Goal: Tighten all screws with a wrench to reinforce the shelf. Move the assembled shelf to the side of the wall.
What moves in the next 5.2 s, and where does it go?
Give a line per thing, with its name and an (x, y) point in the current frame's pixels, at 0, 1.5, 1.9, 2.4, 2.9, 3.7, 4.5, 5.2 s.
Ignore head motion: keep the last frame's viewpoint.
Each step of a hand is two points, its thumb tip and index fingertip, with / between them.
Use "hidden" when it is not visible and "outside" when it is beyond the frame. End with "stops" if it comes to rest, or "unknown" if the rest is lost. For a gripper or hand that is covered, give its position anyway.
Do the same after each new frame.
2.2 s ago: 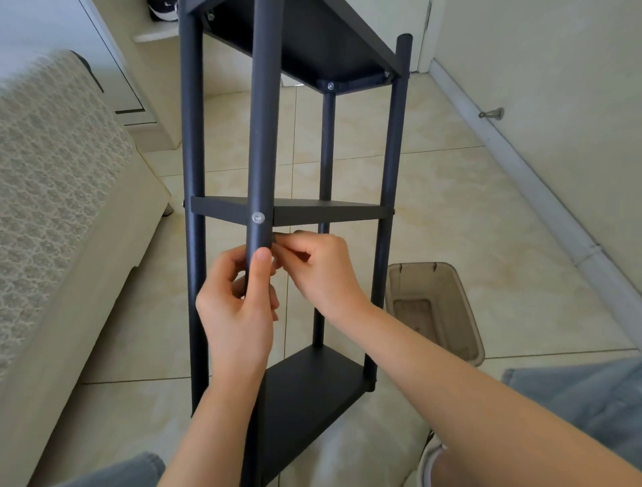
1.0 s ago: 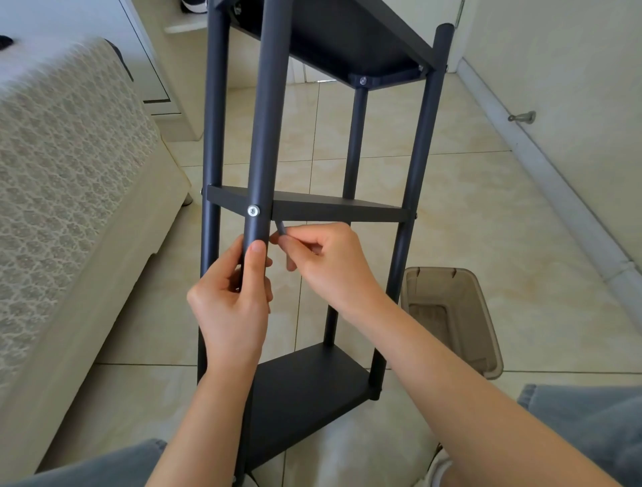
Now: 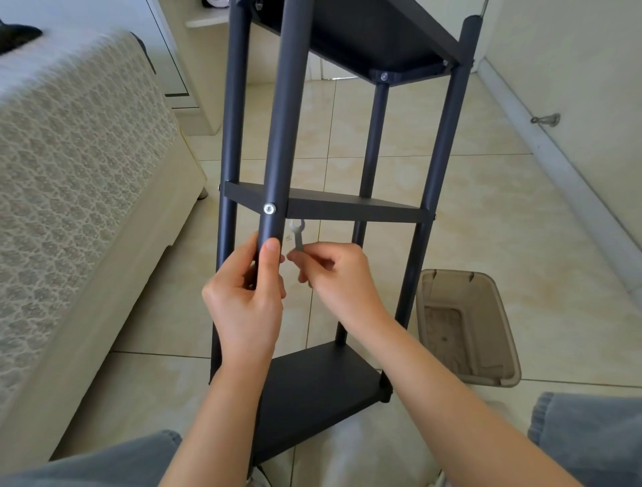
black three-tier shelf: (323, 205) (330, 205) (350, 207) (355, 211) (361, 208) (349, 219) (311, 209) (269, 64)
small silver wrench: (299, 239) (313, 235) (418, 264) (445, 334) (434, 348) stops
left hand: (267, 235)/(284, 248) (289, 233)/(302, 249) (319, 242)/(336, 249) (319, 240)/(333, 245) (319, 240)/(334, 243) (286, 266)/(288, 271) (240, 91)/(206, 68) outside
right hand: (294, 252)/(288, 261) (308, 248)/(305, 245) (414, 279)/(409, 281) (463, 348)/(462, 354) (464, 282)/(452, 292) (457, 202)/(479, 171) (414, 181)/(431, 151) outside

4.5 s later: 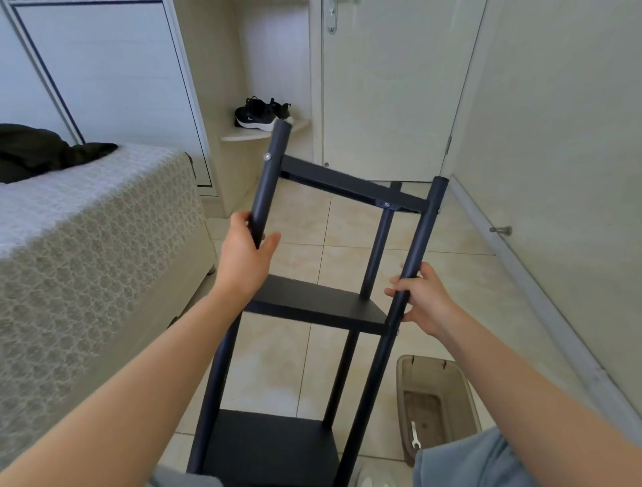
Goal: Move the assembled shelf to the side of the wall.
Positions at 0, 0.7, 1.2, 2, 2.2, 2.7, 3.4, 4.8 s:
black three-tier shelf: (313, 303) (290, 198) (286, 106) outside outside outside outside (560, 61)
left hand: (275, 228)/(255, 211) (232, 135)/(232, 132) (217, 56)/(217, 60) outside outside outside outside (513, 59)/(510, 62)
right hand: (388, 287)/(400, 266) (347, 160)/(348, 151) (341, 81)/(342, 69) outside outside outside outside (618, 57)/(610, 67)

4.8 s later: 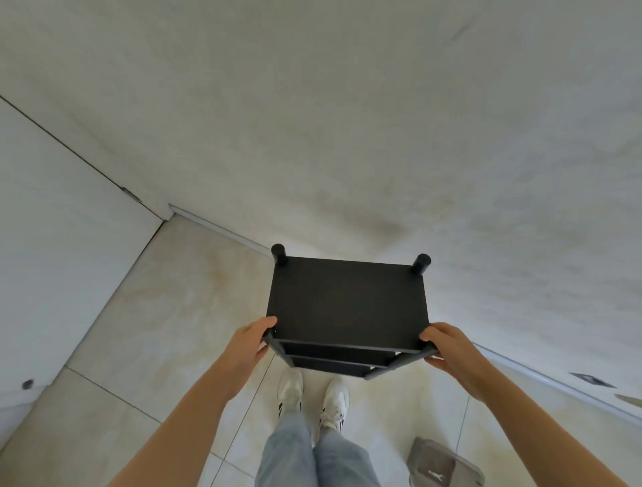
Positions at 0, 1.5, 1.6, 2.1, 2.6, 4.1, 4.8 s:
black three-tier shelf: (346, 321) (335, 315) (336, 315) (340, 311) (349, 287) stops
left hand: (273, 321)/(276, 329) (281, 306)/(279, 297) (288, 294)/(279, 285) (304, 285)/(293, 274) (315, 260)/(305, 250) (312, 253)/(304, 249) (301, 255)/(292, 245)
right hand: (420, 335)/(415, 338) (385, 333)/(393, 324) (383, 317)/(395, 311) (378, 309)/(401, 303) (389, 287)/(409, 282) (385, 282)/(399, 283) (395, 285)/(415, 283)

